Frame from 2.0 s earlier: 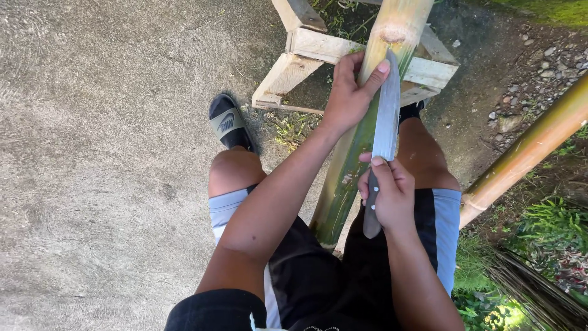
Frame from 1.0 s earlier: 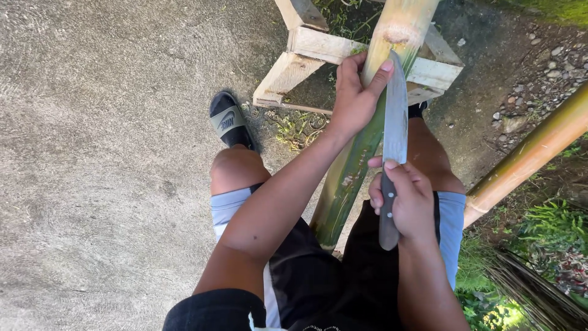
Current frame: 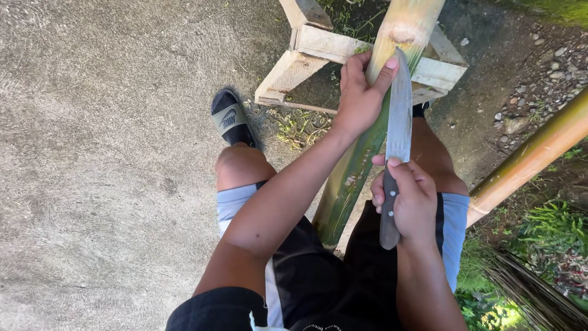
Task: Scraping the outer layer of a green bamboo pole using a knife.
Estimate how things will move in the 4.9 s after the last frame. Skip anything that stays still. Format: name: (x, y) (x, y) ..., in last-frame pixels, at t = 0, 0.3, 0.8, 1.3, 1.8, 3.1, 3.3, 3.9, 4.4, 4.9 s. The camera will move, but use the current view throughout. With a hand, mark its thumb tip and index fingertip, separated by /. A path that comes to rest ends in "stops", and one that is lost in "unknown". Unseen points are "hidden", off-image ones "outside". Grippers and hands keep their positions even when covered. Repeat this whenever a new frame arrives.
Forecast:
large knife with dark wooden handle: (398, 149) (392, 142) (403, 150) (394, 138) (456, 136) (388, 152) (390, 146) (410, 136) (444, 133) (447, 126)
left hand: (395, 65)/(370, 55) (394, 63)/(368, 55) (395, 67)/(371, 56) (395, 61)/(370, 54) (403, 49)/(385, 38) (389, 69)/(368, 58) (392, 64)/(369, 58) (388, 63)/(368, 60) (382, 42)/(374, 43) (398, 43)/(373, 40)
right hand: (395, 161)/(376, 161) (383, 156)/(369, 157) (402, 164)/(382, 165) (384, 157)/(374, 157) (430, 165)/(425, 156) (374, 169)/(365, 163) (375, 165)/(366, 159) (392, 166)/(390, 157) (432, 157)/(419, 150) (422, 157)/(416, 148)

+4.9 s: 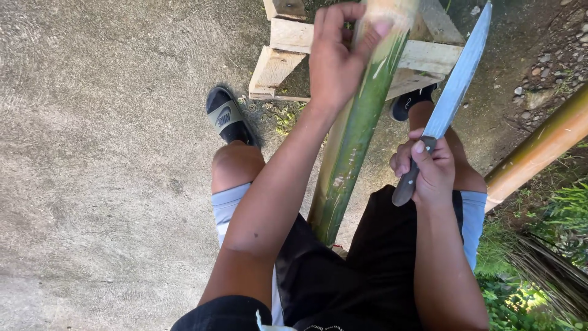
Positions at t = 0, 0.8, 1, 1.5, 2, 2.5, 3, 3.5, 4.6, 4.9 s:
large knife with dark wooden handle: (447, 109) (403, 145) (403, 147) (401, 140) (403, 132) (413, 132) (412, 137) (410, 125) (470, 104) (471, 102)
left hand: (380, 18)/(354, 17) (371, 53)/(351, 23) (371, 51)/(351, 23) (372, 47)/(352, 23) (374, 44)/(351, 24) (369, 48)/(349, 23) (385, 53)/(349, 23) (387, 51)/(350, 23) (403, 76)/(377, 36) (406, 99)/(391, 94)
right hand: (420, 145)/(413, 135) (403, 164)/(382, 162) (403, 164)/(383, 162) (397, 159)/(379, 159) (397, 156)/(385, 152) (411, 159)/(395, 157) (412, 158)/(393, 158) (405, 153)/(392, 151) (459, 141)/(442, 135) (460, 138)/(445, 133)

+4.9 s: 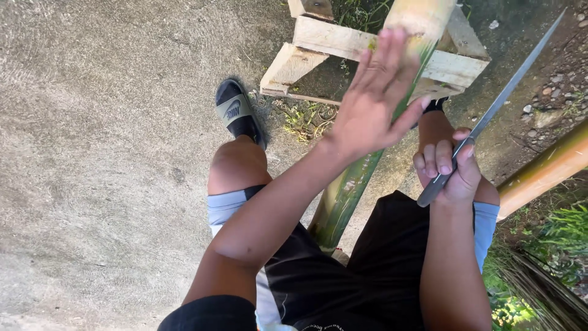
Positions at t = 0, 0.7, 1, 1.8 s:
large knife with dark wooden handle: (489, 114) (493, 114) (485, 111) (437, 151)
left hand: (423, 106)/(408, 99) (389, 109)/(378, 122) (356, 64)/(350, 86) (345, 68)/(335, 84)
right hand: (473, 150)/(459, 144) (462, 149)/(455, 140) (457, 144)/(446, 146) (406, 174)/(413, 180)

